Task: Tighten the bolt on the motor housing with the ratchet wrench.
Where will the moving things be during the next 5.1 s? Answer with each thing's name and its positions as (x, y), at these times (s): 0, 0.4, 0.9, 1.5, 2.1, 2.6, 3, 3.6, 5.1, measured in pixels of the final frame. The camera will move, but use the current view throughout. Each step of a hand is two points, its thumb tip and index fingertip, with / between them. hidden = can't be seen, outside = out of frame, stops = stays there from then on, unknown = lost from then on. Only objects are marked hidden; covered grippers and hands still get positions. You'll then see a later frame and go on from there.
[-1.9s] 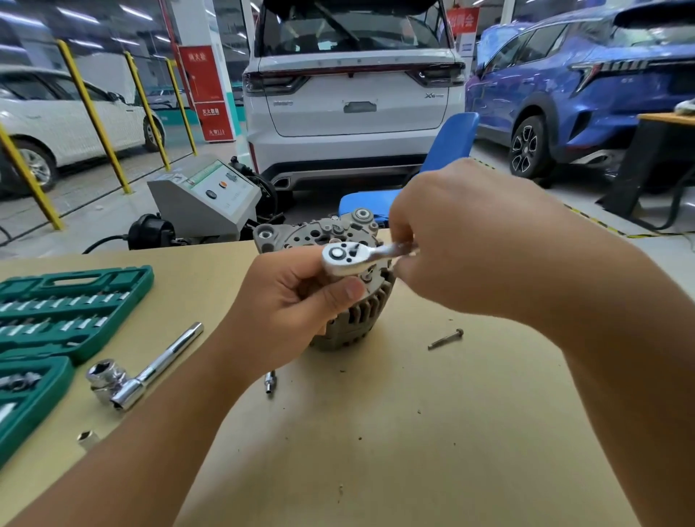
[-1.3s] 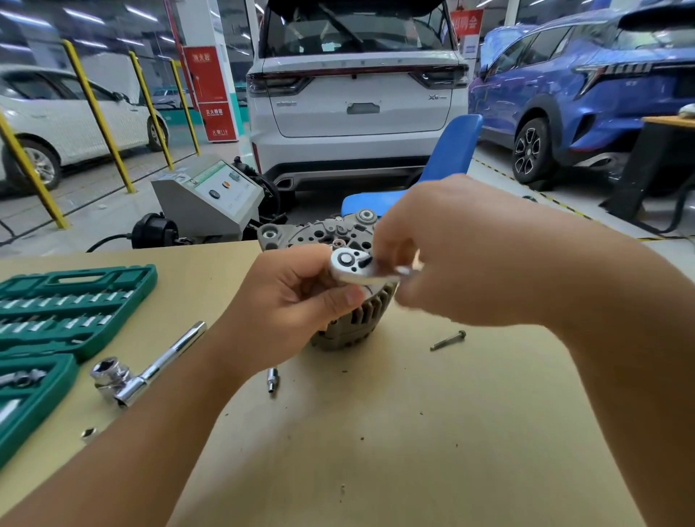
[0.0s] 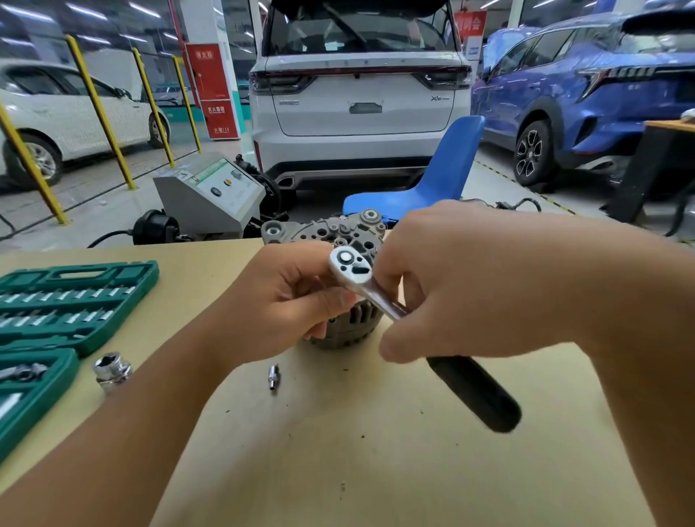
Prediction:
ratchet wrench with black handle: (391, 308) (376, 316) (388, 252) (382, 301) (377, 270) (370, 311) (373, 292) (361, 283) (358, 273)
left hand: (354, 291)/(370, 286) (367, 293)/(364, 289) (352, 292)/(362, 285) (357, 296)/(355, 286) (354, 288)/(362, 280) (364, 283)/(362, 288) (355, 292)/(347, 284) (353, 293)/(350, 296) (354, 292)/(347, 291)
right hand: (391, 319)/(404, 300) (369, 328)/(381, 299) (408, 259)/(386, 257) (387, 311)/(390, 298) (376, 280)/(370, 269) (385, 283)/(383, 289) (399, 275)/(386, 272) (365, 286)/(372, 271) (358, 276)/(361, 275)

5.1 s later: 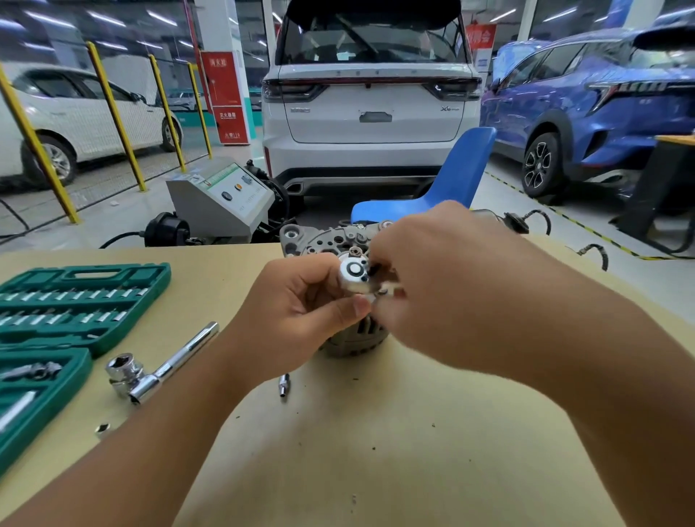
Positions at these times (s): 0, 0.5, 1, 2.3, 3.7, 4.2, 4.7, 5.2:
ratchet wrench with black handle: (376, 283) (390, 321) (391, 317) (394, 268) (387, 299) (387, 272) (380, 317) (386, 271)
left hand: (370, 302)/(363, 301) (369, 305)/(369, 299) (379, 314)/(366, 317) (362, 296)/(360, 306) (379, 303)/(369, 319) (362, 298)/(365, 304) (360, 301)/(362, 301) (354, 300)/(353, 307)
right hand: (376, 286)/(380, 285) (369, 329)/(391, 316) (374, 336)/(383, 319) (417, 270)/(393, 269) (391, 300)/(406, 290) (412, 276)/(424, 280) (378, 327)/(410, 326) (420, 270)/(397, 273)

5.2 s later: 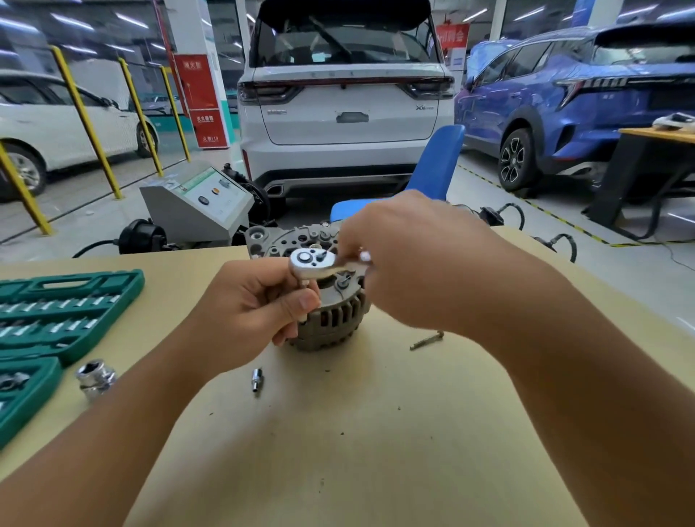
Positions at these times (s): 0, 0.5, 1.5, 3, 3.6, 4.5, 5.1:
ratchet wrench with black handle: (343, 264) (344, 265) (343, 249) (346, 286) (331, 285) (332, 274) (335, 284)
left hand: (314, 292)/(315, 299) (315, 295)/(314, 302) (310, 316)/(295, 315) (322, 310)/(312, 301) (328, 294)/(320, 301) (322, 293)/(324, 293) (316, 292)/(324, 287)
right hand: (373, 261)/(353, 265) (360, 262)/(333, 273) (346, 257)/(348, 265) (336, 299)/(366, 312) (346, 283)/(352, 289) (349, 272)/(355, 277) (352, 283)/(339, 291)

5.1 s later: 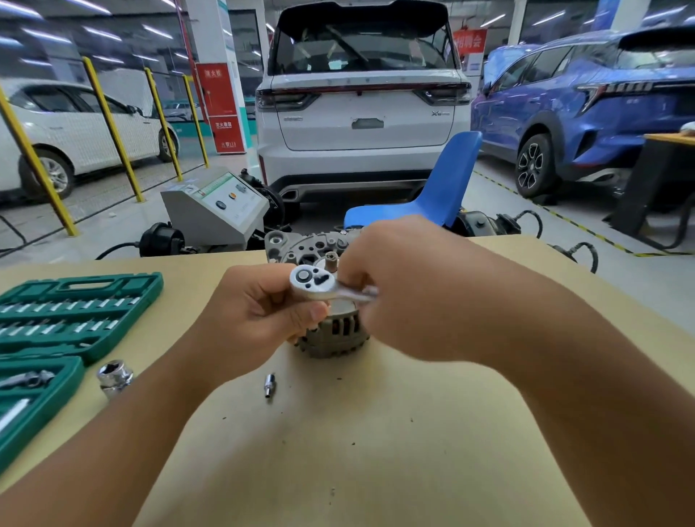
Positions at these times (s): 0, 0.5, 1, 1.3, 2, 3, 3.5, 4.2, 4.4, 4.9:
ratchet wrench with black handle: (350, 293) (350, 282) (345, 307) (359, 275) (353, 287) (383, 301) (386, 310) (369, 308) (363, 318) (372, 318)
left hand: (330, 301)/(338, 297) (337, 305)/(341, 305) (335, 297)/(344, 295) (330, 305)/(331, 297) (331, 301)/(338, 296) (329, 301)/(334, 298) (332, 301)/(344, 299) (326, 302)/(334, 299) (327, 306)/(335, 306) (330, 311)/(337, 315)
right hand: (367, 293)/(353, 301) (368, 274)/(372, 277) (331, 321)/(359, 321) (380, 273)/(383, 278) (369, 279)/(359, 284) (394, 321)/(403, 295) (417, 324)/(407, 310) (377, 324)/(358, 327) (334, 333)/(356, 339) (379, 327)/(345, 310)

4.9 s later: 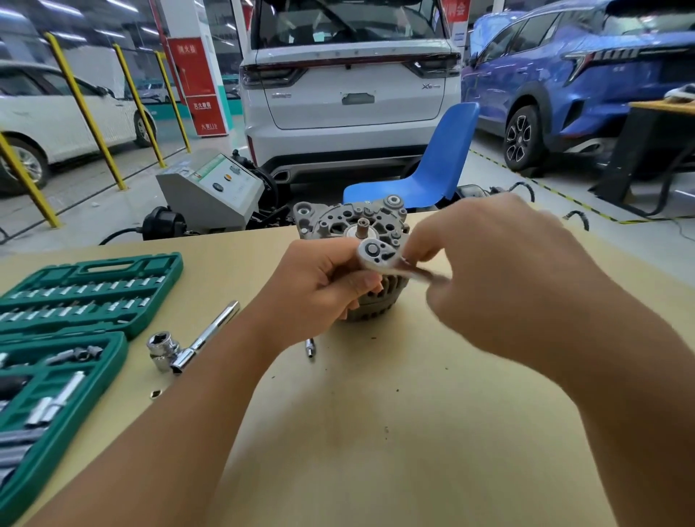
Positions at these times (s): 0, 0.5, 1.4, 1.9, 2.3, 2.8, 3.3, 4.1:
ratchet wrench with black handle: (417, 273) (421, 240) (415, 257) (386, 292) (384, 306) (410, 269) (420, 240) (416, 257)
left hand: (372, 270)/(378, 275) (362, 271)/(374, 275) (372, 269)/(375, 260) (363, 266)/(367, 268) (382, 268)/(371, 278) (377, 270)/(381, 265) (373, 267)/(382, 261) (368, 262)/(376, 255)
right hand: (431, 276)/(397, 264) (434, 245)/(414, 242) (402, 270)/(406, 272) (367, 309)/(384, 304) (371, 315)/(392, 316) (412, 283)/(397, 273) (440, 248)/(424, 245) (424, 274)/(427, 276)

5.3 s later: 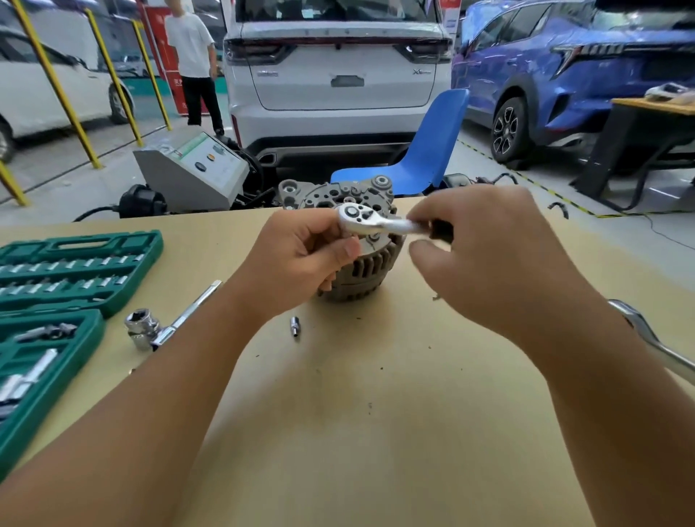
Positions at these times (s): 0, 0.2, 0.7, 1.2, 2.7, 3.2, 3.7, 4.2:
ratchet wrench with black handle: (406, 226) (386, 274) (409, 228) (401, 250) (387, 231) (387, 220) (460, 207) (445, 223)
left hand: (357, 241)/(368, 237) (368, 242)/(370, 248) (357, 244)/(355, 240) (361, 239)/(372, 236) (353, 241)/(354, 240) (359, 238)/(360, 243) (348, 270)/(340, 262) (339, 270)/(345, 260)
right hand: (423, 237)/(408, 231) (380, 291)/(375, 279) (437, 239)/(412, 229) (393, 262)/(398, 266) (407, 237)/(384, 227) (402, 225)/(386, 213) (436, 212)/(431, 184) (417, 219)/(416, 204)

